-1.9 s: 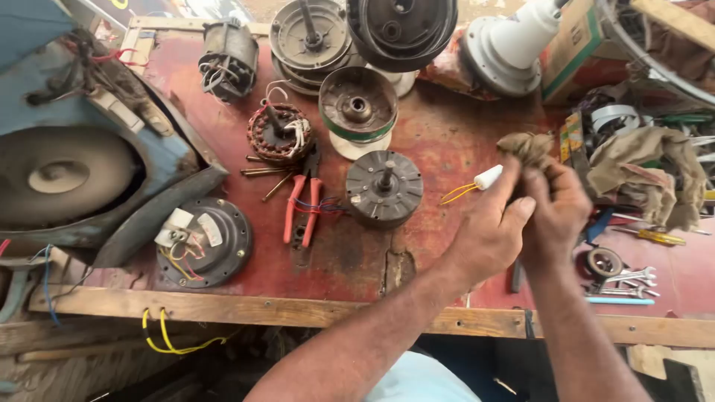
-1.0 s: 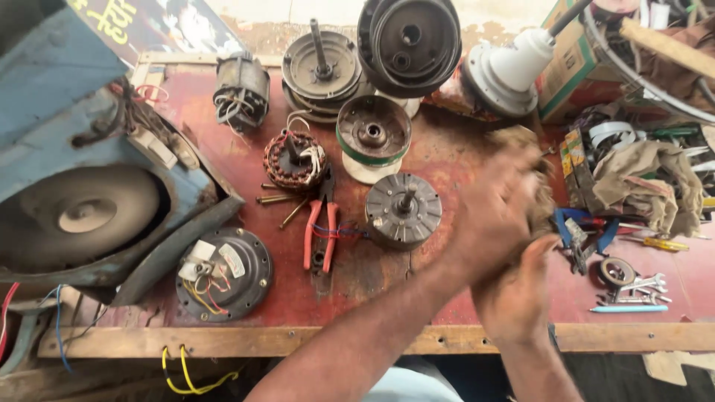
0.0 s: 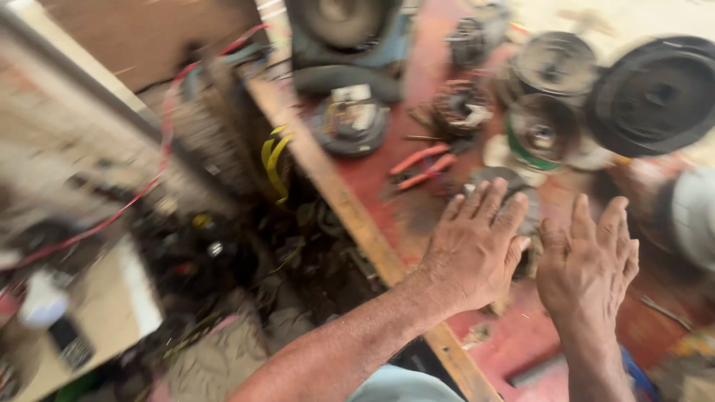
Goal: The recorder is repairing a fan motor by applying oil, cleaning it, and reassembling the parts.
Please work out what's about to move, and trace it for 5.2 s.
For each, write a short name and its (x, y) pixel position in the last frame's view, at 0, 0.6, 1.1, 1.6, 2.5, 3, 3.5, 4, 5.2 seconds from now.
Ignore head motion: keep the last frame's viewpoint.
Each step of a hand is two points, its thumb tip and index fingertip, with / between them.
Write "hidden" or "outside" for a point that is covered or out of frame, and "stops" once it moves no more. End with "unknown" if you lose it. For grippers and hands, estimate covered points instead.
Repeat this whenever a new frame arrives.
round grey fan motor with shaft: (500, 201) (500, 201) (500, 201) (500, 201) (500, 201) (500, 201) (516, 214) (520, 229) (518, 231)
oil bottle with red nozzle: hidden (85, 316) (85, 316) hidden hidden (331, 208) (563, 236) (555, 225) (549, 216)
left hand: (524, 244)/(523, 195) (248, 244)/(214, 217) (132, 290)/(97, 283) (141, 282)/(119, 277) (117, 289)/(108, 290) (323, 195)/(313, 168) (492, 239)/(507, 157) (502, 246)/(538, 167) (499, 249)/(536, 170)
right hand: (552, 220)/(587, 195) (263, 248)/(264, 205) (128, 294)/(111, 259) (121, 291)/(90, 267) (165, 286)/(147, 254) (333, 239)/(338, 194) (537, 274)/(572, 256) (540, 271)/(575, 250) (540, 269)/(570, 249)

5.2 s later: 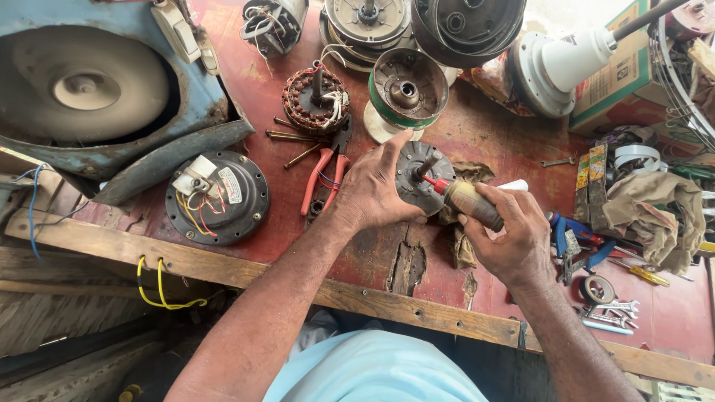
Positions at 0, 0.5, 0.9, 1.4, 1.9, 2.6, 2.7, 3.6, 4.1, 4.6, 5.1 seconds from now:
round grey fan motor with shaft: (420, 179) (422, 178) (424, 181) (435, 179) (431, 181) (413, 179) (413, 179) (417, 173) (418, 174) (420, 177) (423, 185)
oil bottle with red nozzle: (473, 203) (477, 201) (480, 201) (569, 173) (543, 152) stops
left hand: (423, 220)/(409, 126) (423, 219)/(409, 128) (423, 220)/(408, 131) (433, 226)/(417, 144) (426, 224)/(402, 138) (384, 180)/(357, 144) (392, 187)/(363, 146) (394, 160)/(385, 159) (396, 162)/(388, 157) (402, 169)/(393, 159) (405, 178)/(391, 167)
right hand: (469, 218)/(482, 186) (469, 215)/(487, 183) (470, 214)/(488, 181) (572, 185)/(576, 165) (505, 153)/(511, 130) (421, 165)/(421, 148) (422, 167)/(422, 148) (442, 144)/(428, 155) (438, 151)/(429, 158) (436, 161)/(425, 164) (438, 172)/(431, 174)

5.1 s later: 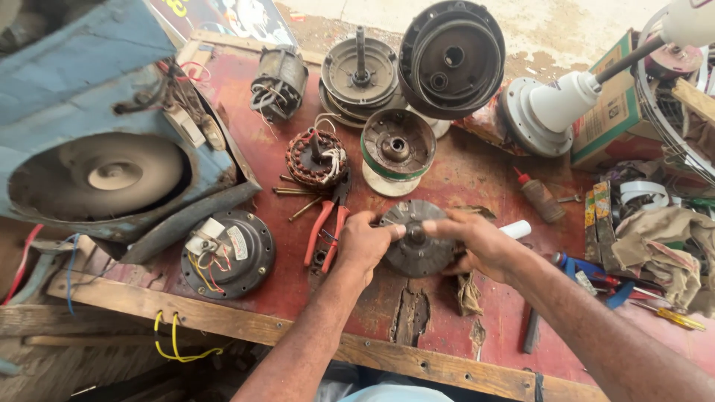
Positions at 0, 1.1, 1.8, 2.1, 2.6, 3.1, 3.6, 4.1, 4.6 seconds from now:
dirty brown rag: (468, 281) (468, 281) (468, 281) (468, 281) (448, 239) (396, 228) (409, 278) (412, 282) (432, 296)
round grey fan motor with shaft: (417, 238) (410, 235) (400, 241) (378, 232) (366, 232) (371, 231) (376, 230) stops
left hand: (402, 230)/(389, 220) (394, 226)/(384, 221) (395, 226)/(381, 206) (385, 213)/(373, 192) (372, 213)/(364, 196) (395, 219)/(383, 203) (394, 217)/(388, 202) (395, 215)/(389, 200) (398, 214)/(391, 197)
right hand: (430, 224)/(428, 224) (416, 242)/(420, 214) (430, 208)/(422, 211) (433, 218)/(420, 220) (459, 250)/(468, 245) (401, 250)/(398, 241) (405, 230)/(398, 228) (404, 237)/(400, 228) (405, 258)/(407, 250)

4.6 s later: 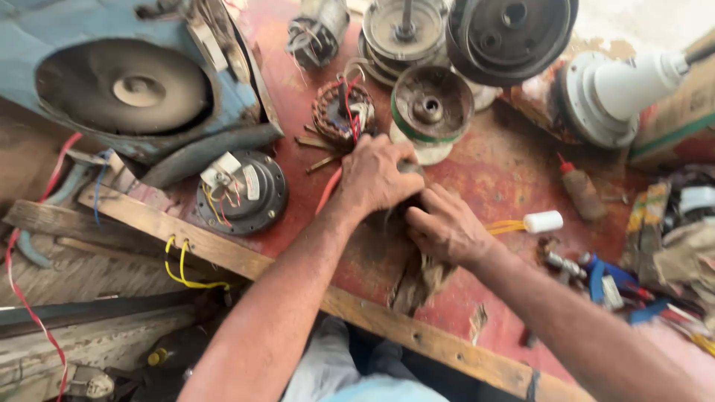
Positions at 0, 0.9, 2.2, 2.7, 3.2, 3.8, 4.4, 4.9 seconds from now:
dirty brown rag: (422, 259) (381, 220) (412, 261) (507, 191) (410, 222) (408, 192) (397, 224) (419, 242)
right hand: (415, 227)/(418, 217) (397, 213)/(399, 206) (413, 220)/(414, 212) (531, 173)/(543, 163) (422, 219)/(422, 204) (409, 223)/(413, 219) (410, 221)/(406, 211) (423, 210)/(423, 204)

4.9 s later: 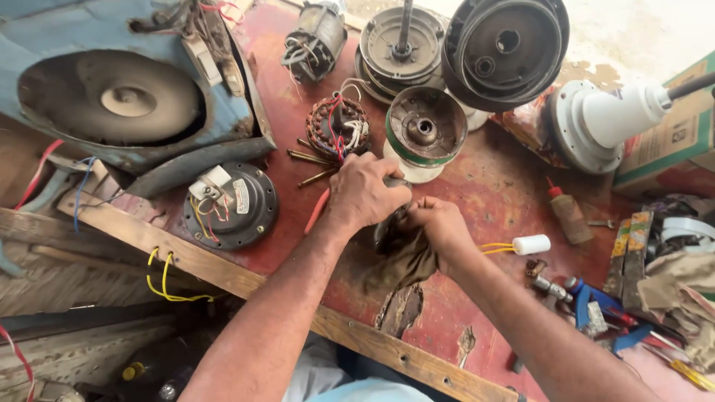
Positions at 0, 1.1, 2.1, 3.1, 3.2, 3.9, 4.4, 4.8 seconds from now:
dirty brown rag: (406, 259) (467, 249) (488, 234) stops
round grey fan motor with shaft: (387, 217) (377, 218) (383, 223) (402, 240) (401, 240) (398, 245) (413, 242) (404, 243)
left hand: (404, 191)/(400, 175) (395, 193)/(392, 178) (379, 209)/(374, 178) (396, 286)/(384, 208) (396, 286)/(384, 208) (394, 293)/(382, 213) (435, 286)/(416, 188) (400, 289)/(408, 200)
right hand: (410, 226)/(410, 221) (483, 190)/(488, 178) (401, 220)/(416, 236) (432, 223)/(427, 215) (429, 223)/(423, 214) (420, 242)/(435, 221) (436, 236)/(435, 225) (436, 224)/(423, 228)

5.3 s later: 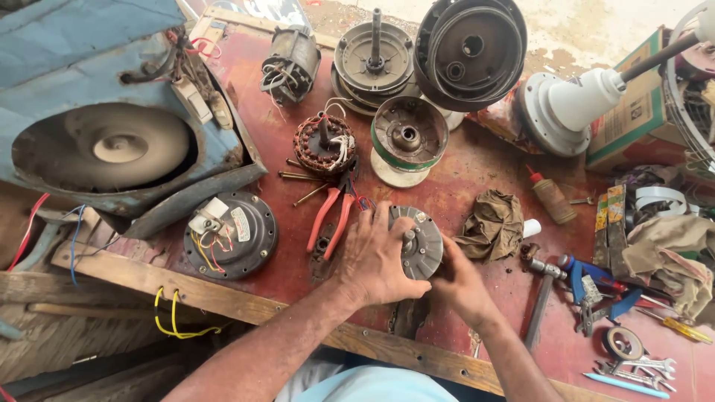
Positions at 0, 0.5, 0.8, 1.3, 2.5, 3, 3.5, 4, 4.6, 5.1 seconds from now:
round grey fan motor with shaft: (409, 242) (407, 243) (407, 244) (407, 246) (400, 247) (402, 247) (401, 252) (400, 248) (401, 253) (399, 254)
left hand: (421, 288)/(408, 217) (418, 285)/(407, 227) (421, 288)/(407, 229) (420, 293)/(406, 235) (412, 290)/(402, 232) (412, 291)/(405, 235) (428, 265)/(401, 231) (411, 222)/(413, 204) (411, 233)/(417, 207) (410, 228)/(414, 206)
right hand: (428, 276)/(429, 230) (402, 278)/(419, 237) (397, 280)/(422, 245) (404, 276)/(420, 244) (396, 279)/(411, 246) (398, 283)/(409, 251) (396, 291)/(406, 256) (384, 290)/(405, 248) stops

